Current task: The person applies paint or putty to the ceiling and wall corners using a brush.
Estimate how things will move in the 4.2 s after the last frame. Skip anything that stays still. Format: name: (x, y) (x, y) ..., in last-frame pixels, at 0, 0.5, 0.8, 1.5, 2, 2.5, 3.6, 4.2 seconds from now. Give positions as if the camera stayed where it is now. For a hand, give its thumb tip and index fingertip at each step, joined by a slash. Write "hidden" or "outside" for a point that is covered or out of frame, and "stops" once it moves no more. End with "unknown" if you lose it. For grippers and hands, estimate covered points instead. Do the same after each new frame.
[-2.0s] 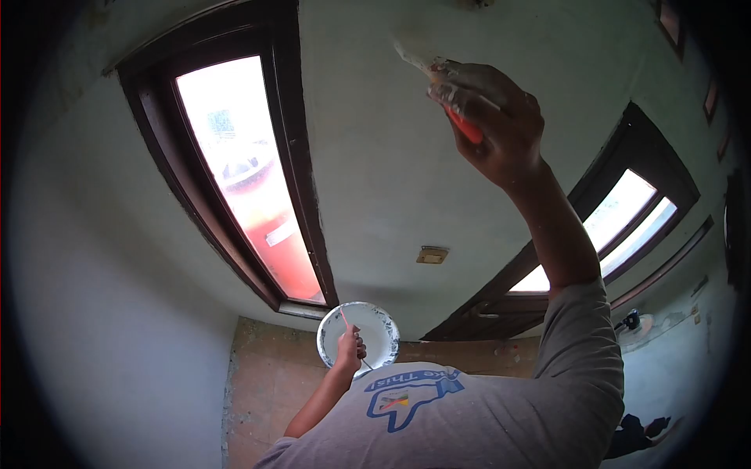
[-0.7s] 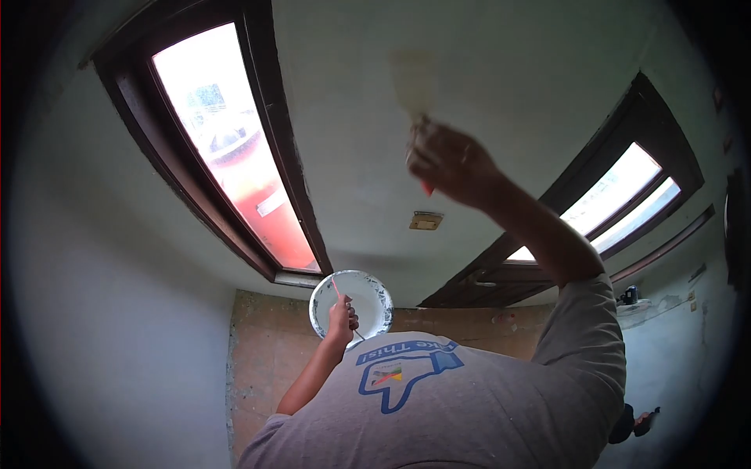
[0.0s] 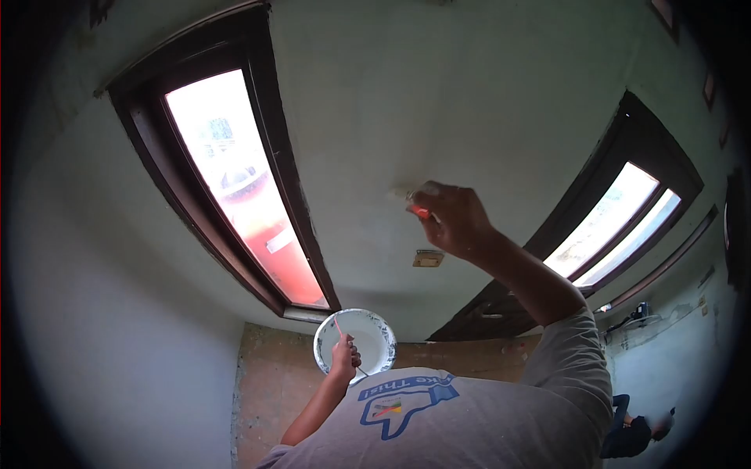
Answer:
paintbrush with red handle: (413, 202) (451, 55) (443, 86) (387, 90) (397, 49) (382, 67) (377, 178) (399, 56)
right hand: (422, 208)/(417, 203) (458, 84)/(453, 70) (452, 118)/(450, 109) (400, 136)/(391, 127) (398, 102)/(400, 90) (391, 116)/(388, 111) (387, 211)/(380, 209) (417, 71)/(403, 59)

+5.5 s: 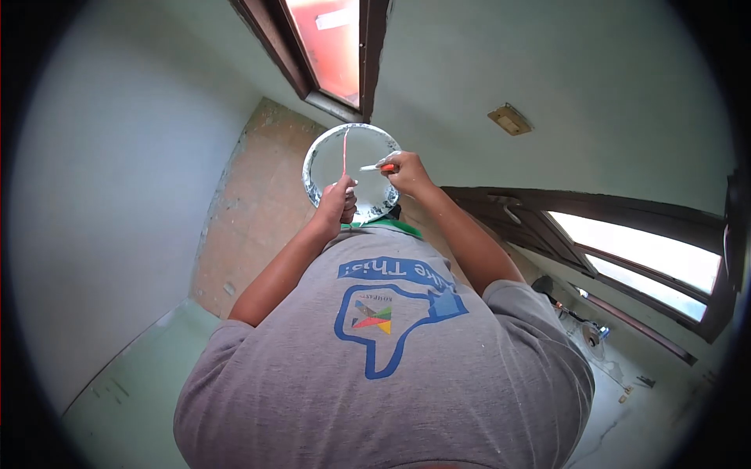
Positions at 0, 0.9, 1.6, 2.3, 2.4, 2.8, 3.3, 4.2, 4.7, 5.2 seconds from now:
paintbrush with red handle: (379, 168) (369, 191) (402, 172) (494, 123) (530, 85) hidden hidden hidden hidden outside
left hand: (354, 181)/(340, 194) (353, 181)/(345, 193) (351, 176)/(341, 192) (324, 160)/(341, 187) (330, 158)/(345, 186) (352, 168)/(336, 184) stops
right hand: (387, 172)/(380, 164) (377, 190)/(373, 187) (420, 163)/(416, 164) (532, 125)/(527, 119) (584, 98)/(579, 89) unknown

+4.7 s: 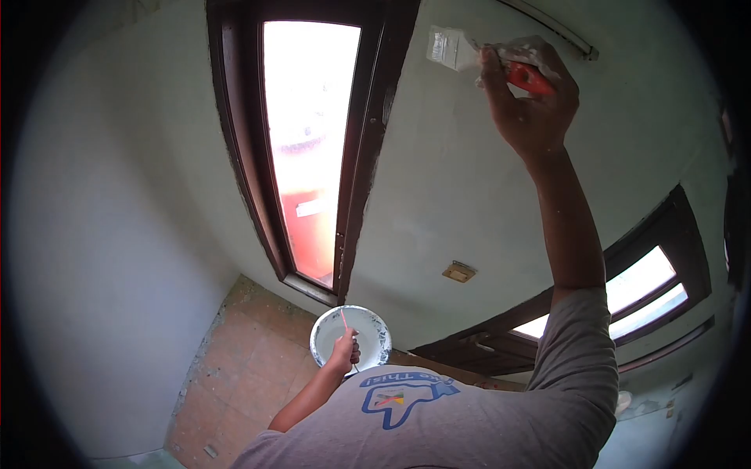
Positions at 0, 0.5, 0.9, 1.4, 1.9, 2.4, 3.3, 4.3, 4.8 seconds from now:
paintbrush with red handle: (483, 61) (402, 197) (457, 117) (474, 111) (461, 175) (529, 101) (429, 118) (438, 142) (499, 83)
right hand: (482, 56)/(490, 60) (399, 218)/(408, 215) (454, 132)/(462, 140) (470, 121)/(481, 124) (467, 178)/(472, 169) (531, 111)/(545, 104) (426, 115)/(437, 105) (438, 142)/(451, 133) (501, 78)/(511, 75)

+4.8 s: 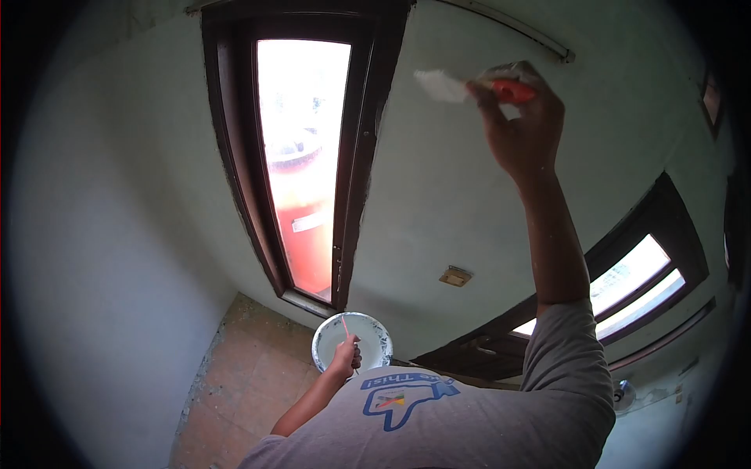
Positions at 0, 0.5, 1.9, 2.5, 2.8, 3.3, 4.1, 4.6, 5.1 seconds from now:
paintbrush with red handle: (472, 89) (519, 67) (516, 108) (388, 342) (383, 360) (369, 365) (366, 351) (375, 352) (370, 349)
left hand: (358, 338)/(349, 347) (358, 339)/(350, 347) (358, 341)/(351, 347) (357, 347)/(352, 350) stops
right hand: (473, 85)/(482, 81) (529, 69)/(536, 66) (519, 112)/(531, 108) (396, 334)/(395, 334) (391, 364)/(390, 362) (369, 352)/(366, 347) (376, 354)/(374, 348) (382, 356)/(381, 355) (379, 354)/(378, 353)

